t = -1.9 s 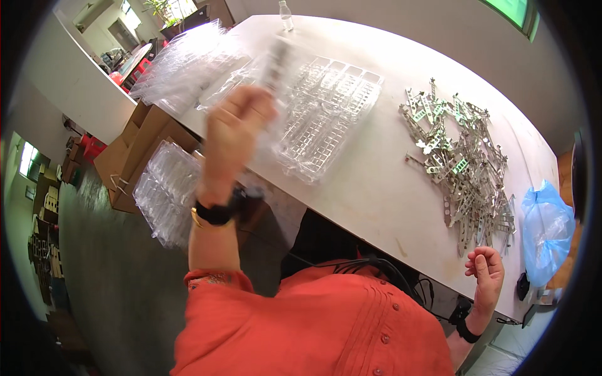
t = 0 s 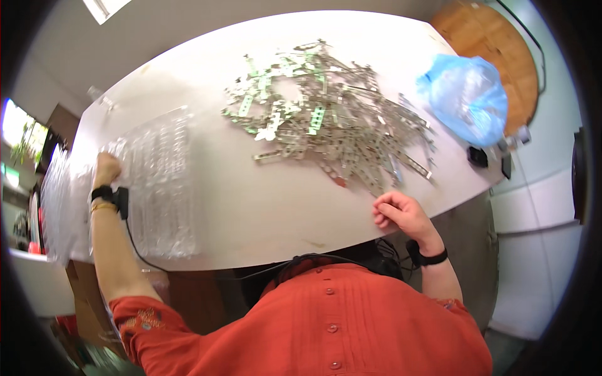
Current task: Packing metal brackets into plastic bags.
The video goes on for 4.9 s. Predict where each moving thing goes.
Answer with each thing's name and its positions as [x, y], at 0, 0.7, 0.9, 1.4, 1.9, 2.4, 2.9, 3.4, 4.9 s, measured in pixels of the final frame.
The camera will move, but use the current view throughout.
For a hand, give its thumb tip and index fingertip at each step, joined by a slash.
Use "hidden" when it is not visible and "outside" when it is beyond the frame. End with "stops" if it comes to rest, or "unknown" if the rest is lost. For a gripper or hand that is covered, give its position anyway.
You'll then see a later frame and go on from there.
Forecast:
left hand: [112, 165]/[113, 167] [149, 321]/[153, 297] outside outside outside outside [310, 225]/[318, 224] [294, 177]/[292, 157] [301, 175]/[304, 164]
right hand: [381, 204]/[375, 205] [381, 207]/[373, 206] [378, 204]/[372, 205] [379, 203]/[373, 202] [378, 204]/[373, 201] [380, 206]/[374, 203] [381, 210]/[375, 206] [384, 209]/[377, 205] [377, 199]/[373, 169]

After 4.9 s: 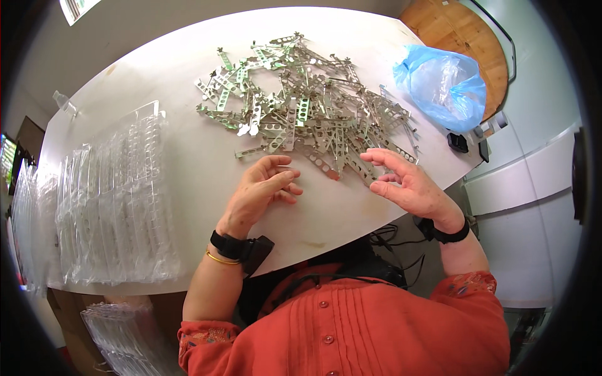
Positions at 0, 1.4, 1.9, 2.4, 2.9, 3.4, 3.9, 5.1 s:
perforated metal bracket: hidden hidden [343, 143] [305, 171] [308, 173] [318, 171] [323, 182] [320, 197]
left hand: [290, 171]/[289, 160] [297, 179]/[300, 162] [295, 172]/[299, 163] [288, 165]/[294, 157] [279, 156]/[283, 160] [281, 162]/[289, 171] [285, 167]/[293, 174] [282, 170]/[287, 169]
right hand: [376, 187]/[366, 157] [352, 148]/[349, 123] [354, 137]/[353, 132] [325, 185]/[323, 181] [339, 178]/[329, 172] [358, 175]/[348, 170] [359, 193]/[351, 183] [344, 226]/[349, 214]

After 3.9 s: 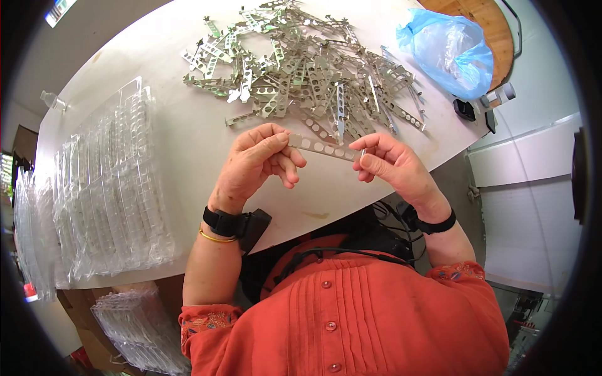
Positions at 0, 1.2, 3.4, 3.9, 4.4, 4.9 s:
perforated metal bracket: [322, 148] [318, 164] stops
left hand: [279, 133]/[289, 140] [277, 137]/[283, 135] [437, 280]/[447, 270] [420, 283]/[436, 277] [426, 285]/[445, 271] [412, 284]/[415, 276]
right hand: [362, 159]/[353, 148] [347, 195]/[352, 182] [305, 276]/[302, 272] [305, 276]/[303, 272] [306, 276]/[305, 271] [312, 278]/[313, 272]

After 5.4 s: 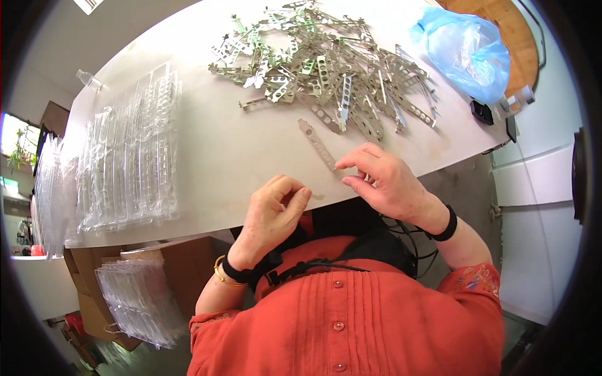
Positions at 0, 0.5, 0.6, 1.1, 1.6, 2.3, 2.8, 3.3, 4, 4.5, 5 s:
perforated metal bracket: [319, 146] [311, 145] [302, 145] [297, 153] [297, 151] [306, 155] [327, 174] [309, 158] [297, 152] stops
perforated metal bracket: hidden hidden hidden hidden hidden hidden hidden hidden [361, 85] [353, 123] [345, 171]
left hand: [308, 192]/[303, 195] [310, 175]/[309, 180] [309, 168]/[311, 176] [303, 164]/[310, 174] [303, 169]/[309, 168] [302, 173]/[314, 168] [315, 192]/[327, 184] [308, 178]/[310, 177] [291, 167]/[285, 167] [284, 161]/[285, 156] [315, 180]/[320, 186]
right hand: [350, 185]/[342, 173] [338, 176]/[333, 170] [332, 180]/[327, 174] [341, 152]/[333, 132] [357, 129]/[350, 112] [370, 135]/[367, 117] [341, 154]/[338, 156] [363, 126]/[365, 124] [379, 97]/[383, 101] [392, 123]/[393, 131] [379, 145]/[377, 159]

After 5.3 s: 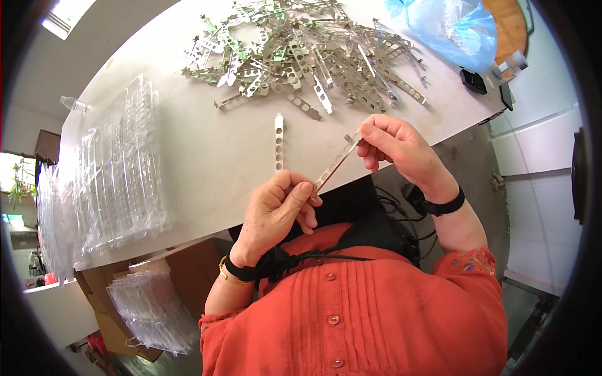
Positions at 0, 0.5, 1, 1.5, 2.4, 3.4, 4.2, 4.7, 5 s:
perforated metal bracket: [279, 145] [279, 145] [280, 143] [281, 143] [282, 144] [288, 144] [294, 130] [284, 102] [275, 96]
perforated metal bracket: [337, 164] [345, 160] [344, 149] [335, 147] [325, 145] [323, 148] [329, 144] [340, 147] [343, 149]
left hand: [308, 183]/[314, 191] [311, 183]/[318, 189] [278, 152]/[273, 158] [282, 148]/[272, 152] [287, 147]/[278, 153] [294, 147]/[281, 153] [294, 126]/[293, 134] [281, 99]/[284, 92] [274, 94]/[276, 85]
right hand: [365, 128]/[360, 143] [352, 151]/[348, 158] [346, 139]/[347, 147] [338, 142]/[339, 146] [328, 138]/[328, 144] [325, 142]/[328, 147] [331, 138]/[333, 143] [343, 146]/[344, 147] [347, 149]/[348, 149]

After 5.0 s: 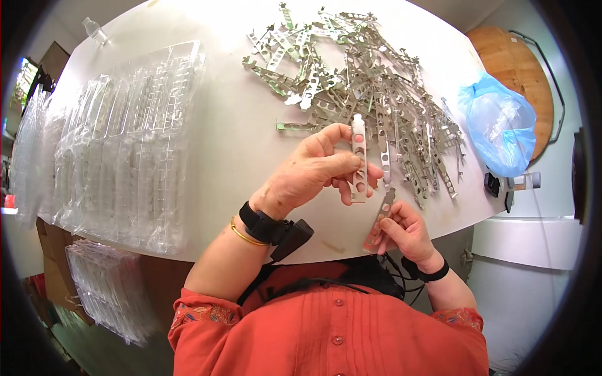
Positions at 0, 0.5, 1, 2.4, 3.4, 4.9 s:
perforated metal bracket: [358, 158] [353, 151] [349, 150] [355, 171] [364, 177] [365, 184]
perforated metal bracket: [380, 219] [381, 219] [381, 219] [382, 198] [374, 191] [380, 186]
left hand: [358, 157]/[360, 144] [352, 146]/[352, 136] [350, 145]/[349, 141] [365, 173]/[358, 165] [374, 189]/[363, 173] [371, 178]/[364, 176]
right hand: [384, 221]/[384, 220] [385, 220]/[384, 219] [385, 220]/[384, 217] [391, 196]/[388, 197] [382, 188]/[379, 189] [392, 176]/[385, 182]

